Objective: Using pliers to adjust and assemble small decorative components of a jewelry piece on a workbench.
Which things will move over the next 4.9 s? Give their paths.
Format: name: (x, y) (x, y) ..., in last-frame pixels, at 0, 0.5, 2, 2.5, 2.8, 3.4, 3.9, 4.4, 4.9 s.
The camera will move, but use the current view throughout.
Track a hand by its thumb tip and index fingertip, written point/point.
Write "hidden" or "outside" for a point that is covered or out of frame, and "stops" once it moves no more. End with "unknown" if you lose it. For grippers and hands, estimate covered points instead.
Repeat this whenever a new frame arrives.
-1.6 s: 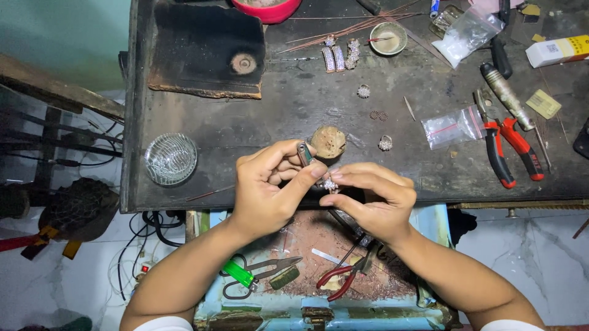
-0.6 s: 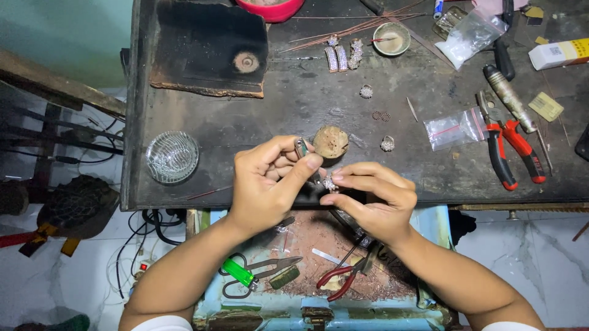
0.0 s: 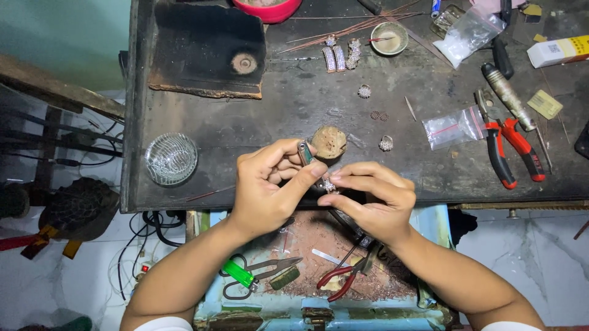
gem cluster ring: (329, 186) (328, 187) (331, 183) (327, 184) (332, 181) (331, 184) (330, 186) (327, 190) (342, 201)
right hand: (320, 194)/(333, 182) (320, 195)/(330, 183) (327, 186)/(336, 181) (323, 189)/(332, 183) (326, 185)/(336, 180) (326, 186)/(336, 182) (326, 188)/(336, 184) (325, 197)/(336, 193) (334, 208)/(349, 200)

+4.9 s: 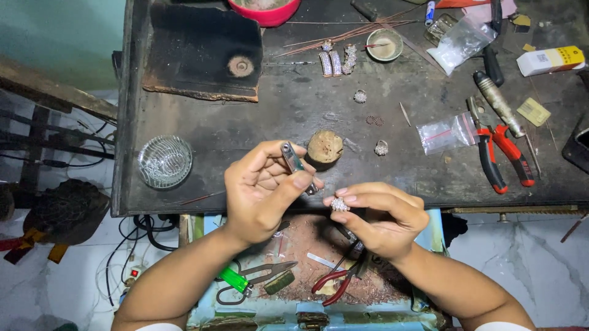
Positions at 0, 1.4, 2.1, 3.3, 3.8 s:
gem cluster ring: (340, 205) (332, 191) stops
right hand: (332, 212)/(346, 204) (326, 197)/(339, 188) stops

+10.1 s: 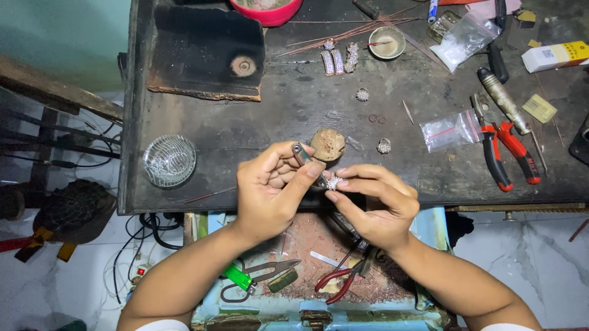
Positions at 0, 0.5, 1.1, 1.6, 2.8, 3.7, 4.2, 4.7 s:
gem cluster ring: (334, 183) (332, 184) (331, 186) (328, 190) (330, 185) (334, 192) (345, 202) (349, 199)
left hand: (314, 164)/(312, 152) (318, 168)/(313, 154) (317, 167)/(314, 156) (311, 163)/(313, 161) (316, 163)/(312, 151) (306, 154)/(309, 149) (316, 179)/(305, 141) (319, 191)/(306, 143)
right hand: (327, 189)/(339, 184) (328, 192)/(341, 186) (326, 192)/(338, 189) (324, 195)/(336, 192) (324, 194)/(336, 185) (327, 205)/(342, 192) (336, 216)/(353, 198) (345, 210)/(361, 196)

